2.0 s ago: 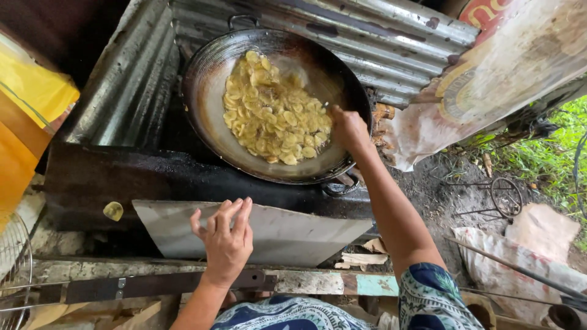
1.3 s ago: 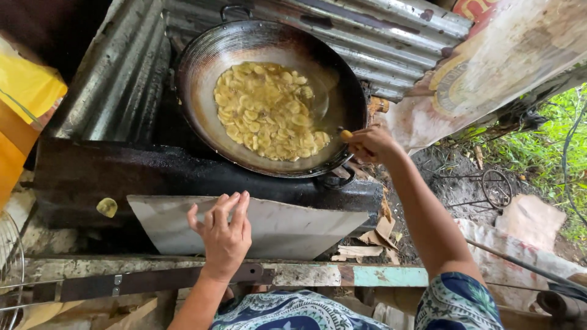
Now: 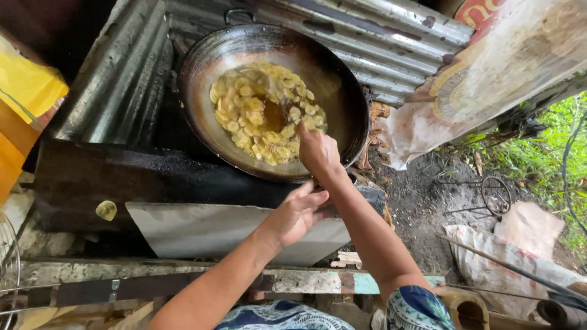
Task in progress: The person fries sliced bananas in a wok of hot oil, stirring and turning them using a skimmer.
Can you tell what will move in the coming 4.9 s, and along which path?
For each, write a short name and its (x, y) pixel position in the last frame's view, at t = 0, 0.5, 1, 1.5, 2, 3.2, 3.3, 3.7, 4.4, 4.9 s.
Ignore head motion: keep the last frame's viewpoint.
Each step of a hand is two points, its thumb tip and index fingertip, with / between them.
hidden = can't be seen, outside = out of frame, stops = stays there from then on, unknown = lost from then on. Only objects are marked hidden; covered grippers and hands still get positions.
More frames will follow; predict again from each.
wire skimmer with wooden handle: (292, 110) (310, 129) (302, 146) (319, 131) (283, 98) (302, 137) (301, 135) (317, 133) (306, 102) (332, 88)
batch of yellow banana slices: (266, 112) (270, 117) (269, 100) (278, 111) (275, 107) (274, 103) (274, 106) (277, 113) (266, 106) (269, 112)
left hand: (321, 193)/(331, 175) (365, 251)/(383, 211) (354, 256)/(378, 223) (365, 234)/(381, 203) (336, 201)/(341, 176) (360, 244)/(376, 213) (361, 258)/(382, 222) (365, 248)/(379, 215) (341, 193)/(345, 165) (352, 199)/(359, 170)
right hand: (308, 137)/(301, 119) (359, 158)/(343, 146) (347, 174)/(335, 159) (353, 159)/(347, 145) (316, 135)/(305, 123) (335, 166)/(335, 169) (340, 168)/(332, 156) (351, 172)/(343, 161) (325, 127)/(322, 119) (345, 125)/(343, 116)

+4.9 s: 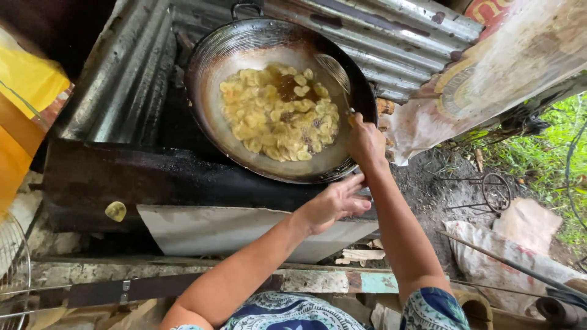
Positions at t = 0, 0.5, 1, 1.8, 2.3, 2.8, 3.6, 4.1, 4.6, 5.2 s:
wire skimmer with wooden handle: (342, 90) (322, 90) (350, 111) (276, 117) (325, 98) (294, 117) (326, 113) (338, 130) (284, 102) (319, 109)
batch of yellow banana slices: (278, 114) (275, 113) (278, 118) (262, 101) (289, 97) (278, 103) (278, 111) (281, 112) (270, 104) (281, 117)
left hand: (366, 205)/(370, 174) (361, 205)/(355, 171) (380, 230)/(385, 196) (343, 217)/(337, 183) (367, 235)/(370, 202) (360, 232)/(368, 205) (369, 216)/(364, 187) (385, 241)/(390, 206) (342, 213)/(340, 180) (369, 230)/(381, 204)
right hand: (355, 128)/(352, 118) (334, 124)/(334, 119) (361, 143)/(363, 144) (295, 137)/(288, 143) (338, 142)/(337, 139) (329, 152)/(327, 144) (345, 140)/(343, 133) (358, 154)/(363, 169) (301, 119)/(301, 124) (339, 148)/(341, 141)

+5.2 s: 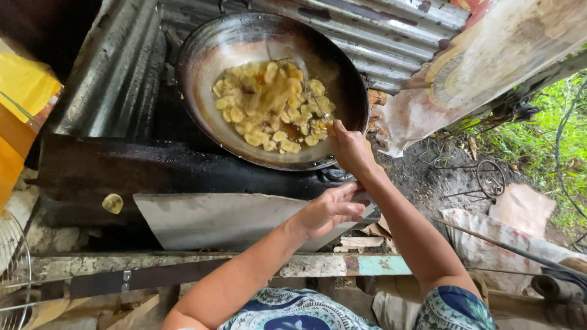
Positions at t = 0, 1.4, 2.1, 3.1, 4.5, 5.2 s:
wire skimmer with wooden handle: (308, 95) (298, 85) (287, 109) (287, 116) (307, 119) (291, 116)
batch of yellow banana slices: (271, 105) (264, 103) (262, 99) (271, 94) (281, 96) (271, 97)
left hand: (360, 207)/(372, 183) (346, 178)/(346, 157) (344, 199)/(344, 172) (338, 200)/(356, 181) (358, 226)/(375, 200) (345, 220)/(364, 195)
right hand: (330, 133)/(332, 126) (323, 110)/(327, 113) (311, 130)/(307, 136) (308, 144)/(306, 136) (351, 159)/(342, 144) (330, 156)/(327, 145)

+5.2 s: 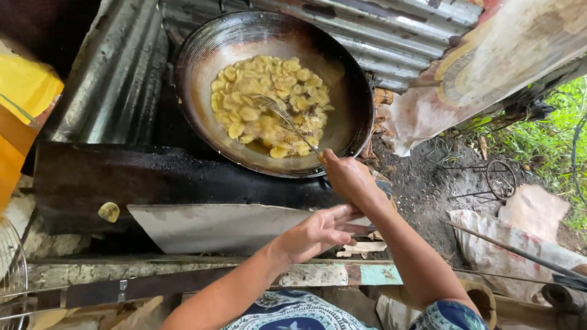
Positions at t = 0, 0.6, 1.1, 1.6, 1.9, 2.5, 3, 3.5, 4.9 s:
wire skimmer with wooden handle: (290, 125) (282, 87) (289, 99) (332, 130) (303, 142) (311, 78) (288, 94) (302, 110) (315, 93)
left hand: (344, 239)/(365, 209) (341, 193)/(345, 164) (356, 216)/(368, 184) (387, 253)/(396, 217) (368, 257)/(381, 220) (337, 181)/(337, 156) (325, 183)/(326, 160) (362, 241)/(379, 202) (352, 210)/(355, 177)
right hand: (331, 166)/(327, 155) (319, 124)/(314, 116) (331, 137)/(322, 128) (364, 164)/(357, 158) (342, 168)/(338, 162) (324, 108)/(326, 110) (314, 120)/(305, 107) (336, 130)/(333, 123) (332, 121)/(325, 117)

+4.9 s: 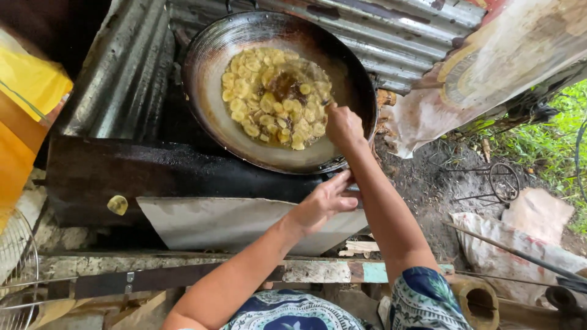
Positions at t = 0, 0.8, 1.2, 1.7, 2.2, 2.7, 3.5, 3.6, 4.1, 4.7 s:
wire skimmer with wooden handle: (319, 90) (324, 114) (321, 123) (301, 134) (296, 89) (328, 142) (292, 131) (279, 122) (292, 106) (309, 93)
batch of yellow banana slices: (274, 98) (276, 110) (272, 102) (276, 107) (274, 101) (281, 111) (278, 101) stops
left hand: (355, 202)/(358, 171) (368, 231)/(381, 204) (374, 254)/(390, 223) (364, 263)/(383, 233) (335, 186)/(339, 164) (395, 259)/(415, 215) (360, 241)/(379, 202) (360, 230)/(373, 191) (356, 213)/(364, 177) (357, 205)/(363, 175)
right hand: (335, 117)/(329, 113) (349, 143)/(341, 137) (354, 160)/(347, 149) (335, 155)/(336, 165) (313, 114)/(304, 102) (376, 157)/(362, 154) (344, 157)/(330, 145) (328, 145)/(317, 137) (337, 136)/(325, 126) (334, 124)/(330, 117)

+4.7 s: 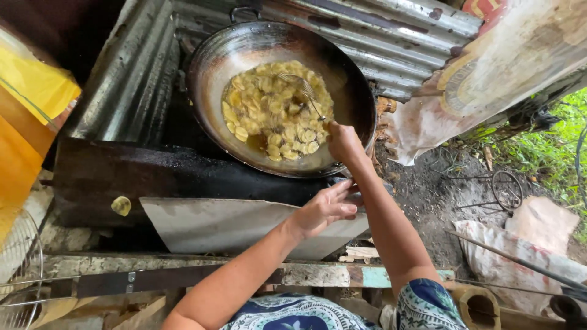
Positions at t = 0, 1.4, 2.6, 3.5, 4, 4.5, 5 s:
wire skimmer with wooden handle: (309, 99) (307, 101) (298, 96) (328, 122) (289, 104) (313, 100) (308, 99)
left hand: (354, 207)/(361, 179) (358, 219)/(365, 187) (355, 221)/(362, 192) (370, 242)/(375, 209) (339, 225)/(347, 194) (351, 246)/(361, 216) (348, 229)/(352, 202)
right hand: (333, 129)/(329, 123) (330, 129)/(333, 129) (323, 125)/(318, 128) (351, 147)/(352, 155) (307, 123)/(310, 132) (328, 133)/(325, 140) (322, 138)/(318, 145)

